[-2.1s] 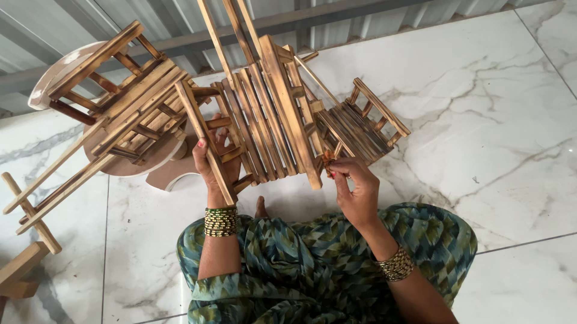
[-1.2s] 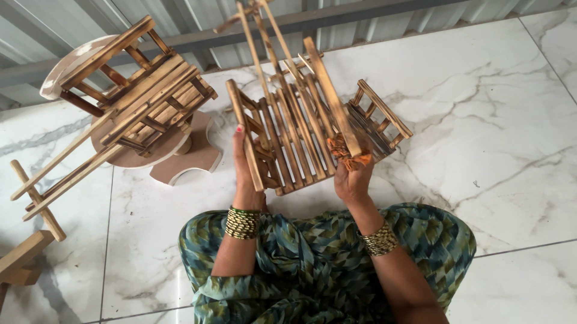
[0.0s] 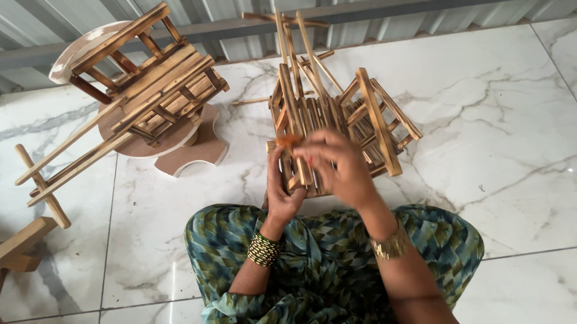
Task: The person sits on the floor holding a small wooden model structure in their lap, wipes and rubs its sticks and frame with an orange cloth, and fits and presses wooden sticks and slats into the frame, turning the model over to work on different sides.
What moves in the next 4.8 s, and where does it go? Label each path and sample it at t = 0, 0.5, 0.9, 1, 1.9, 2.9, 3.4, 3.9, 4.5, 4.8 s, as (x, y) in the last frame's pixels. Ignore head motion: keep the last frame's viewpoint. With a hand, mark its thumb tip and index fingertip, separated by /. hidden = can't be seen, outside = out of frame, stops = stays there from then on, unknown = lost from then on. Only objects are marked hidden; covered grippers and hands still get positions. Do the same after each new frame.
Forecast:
orange cloth: (288, 141) (285, 147) (289, 66) (291, 58) (312, 152) (290, 90) (286, 118) (342, 124) (325, 115) (321, 119)
left hand: (299, 186)/(280, 144) (294, 176)/(275, 136) (307, 188)/(285, 145) (303, 185)/(284, 142) (313, 179)/(301, 140) (321, 189)/(322, 149) (323, 185)/(322, 147) (323, 184)/(322, 143) (324, 177)/(297, 129) (328, 180)/(276, 140)
right hand: (305, 158)/(294, 153) (307, 164)/(298, 149) (298, 77)/(294, 72) (293, 80)/(290, 73) (330, 152)/(326, 148) (304, 87)/(300, 91) (309, 120)/(294, 114) (349, 118)/(348, 115) (331, 112)/(326, 108) (325, 113)/(322, 110)

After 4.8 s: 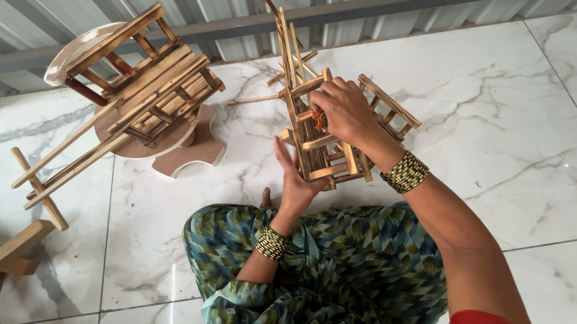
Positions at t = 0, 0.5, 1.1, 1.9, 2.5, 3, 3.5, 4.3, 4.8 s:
wooden model cart with slatted bed: (312, 135) (315, 129) (324, 125) (324, 123) (331, 121) (324, 118) (319, 111) (324, 101) (318, 98)
orange cloth: (318, 118) (304, 144) (317, 137) (339, 125) hidden hidden (322, 134) (317, 115) (342, 119)
left hand: (326, 179)/(273, 140) (328, 177)/(287, 135) (328, 176)/(293, 128) (328, 171)/(291, 124) (325, 168)/(299, 117) (323, 167)/(294, 117) (322, 141)/(306, 106) (283, 114)/(277, 84) (282, 118)/(266, 92)
right hand: (322, 112)/(319, 109) (298, 135)/(301, 133) (309, 133)/(306, 125) (347, 124)/(341, 125) (317, 133)/(312, 133) (328, 156)/(323, 155) (326, 146)/(323, 134) (339, 129)/(328, 121) (352, 129)/(348, 126)

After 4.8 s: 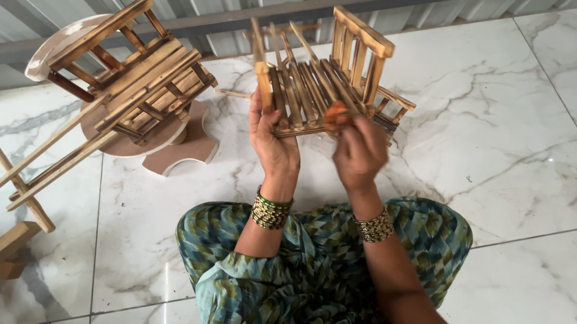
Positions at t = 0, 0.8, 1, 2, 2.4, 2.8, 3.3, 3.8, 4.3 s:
wooden model cart with slatted bed: (311, 95) (300, 106) (296, 107) (323, 103) (345, 113) (339, 112) (340, 124) (305, 121) (313, 136)
orange cloth: (336, 115) (287, 133) (340, 114) (304, 135) (305, 141) (306, 147) (338, 80) (364, 155) (378, 53)
left hand: (276, 115)/(259, 88) (263, 127)/(251, 103) (263, 128)/(251, 105) (290, 159)/(267, 123) (301, 168)/(280, 131) (299, 163)/(279, 129) (299, 173)/(280, 142) (269, 165)/(248, 133) (259, 172)/(255, 133)
right hand: (346, 125)/(342, 122) (294, 153)/(290, 144) (340, 132)/(337, 122) (310, 140)/(306, 130) (316, 75)/(307, 66) (314, 169)/(307, 155) (350, 87)/(342, 85) (371, 170)/(358, 153) (396, 47)/(391, 44)

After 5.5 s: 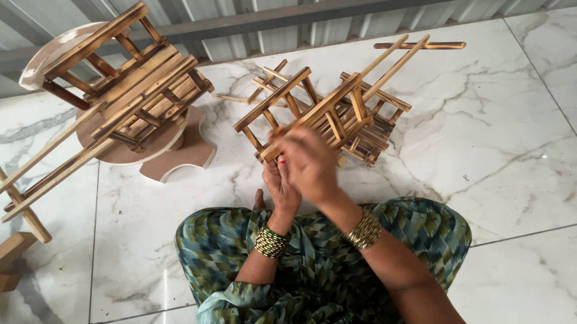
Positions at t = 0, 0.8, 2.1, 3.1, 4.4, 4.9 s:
wooden model cart with slatted bed: (311, 121) (291, 122) (294, 124) (311, 101) (304, 122) (309, 122)
orange cloth: (278, 135) (346, 101) hidden hidden (318, 78) (342, 86)
left hand: (281, 160)/(283, 150) (244, 154)/(261, 155) (248, 131)/(263, 138) (269, 103)/(281, 113) (265, 120)/(282, 133) (263, 123)/(281, 131)
right hand: (290, 143)/(280, 136) (345, 122)/(339, 111) (320, 124)/(318, 122) (304, 134)/(303, 130) (320, 86)/(320, 74) (350, 90)/(350, 91)

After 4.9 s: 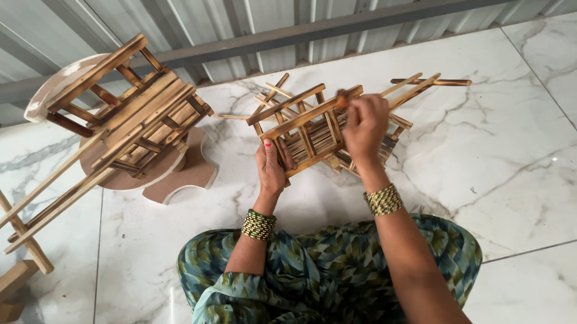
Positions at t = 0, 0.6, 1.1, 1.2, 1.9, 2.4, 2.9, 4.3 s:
wooden model cart with slatted bed: (311, 137) (305, 129) (302, 128) (301, 129) (300, 125) (298, 122) (299, 121) (306, 136)
orange cloth: (343, 100) (315, 135) (334, 133) (354, 112) (327, 134) (314, 145) (309, 146) hidden
left hand: (265, 139)/(284, 146) (252, 140)/(273, 144) (244, 136)/(268, 142) (245, 138)/(267, 143) (228, 142)/(255, 146) (225, 142)/(250, 145) (224, 149)/(248, 150) (250, 165)/(260, 166)
right hand: (350, 104)/(350, 104) (322, 154)/(314, 143) (349, 131)/(339, 124) (358, 119)/(355, 112) (334, 138)/(331, 138) (323, 146)/(320, 146) (306, 155)/(305, 151) (302, 163)/(306, 158)

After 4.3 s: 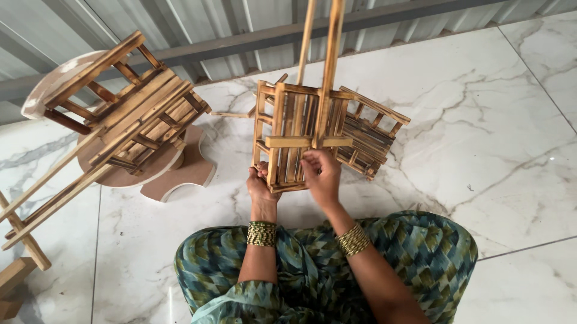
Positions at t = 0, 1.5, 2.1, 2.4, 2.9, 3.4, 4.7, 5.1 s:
wooden model cart with slatted bed: (305, 135) (302, 151) (301, 154) (299, 155) (302, 151) (313, 158) (299, 168) (309, 175)
orange cloth: hidden (318, 90) (314, 95) (311, 109) (333, 110) (309, 124) (285, 127) (304, 46)
left hand: (249, 164)/(258, 165) (255, 159)/(267, 166) (255, 159)/(267, 162) (258, 158)/(268, 165) (243, 152)/(219, 155) (296, 133)/(277, 127) (294, 154)/(277, 152) (312, 159)/(289, 156)
right hand: (301, 162)/(304, 157) (338, 94)/(324, 84) (333, 98)/(321, 88) (321, 111)/(313, 99) (329, 121)/(332, 115) (309, 134)/(308, 126) (286, 134)/(280, 129) (301, 62)/(295, 54)

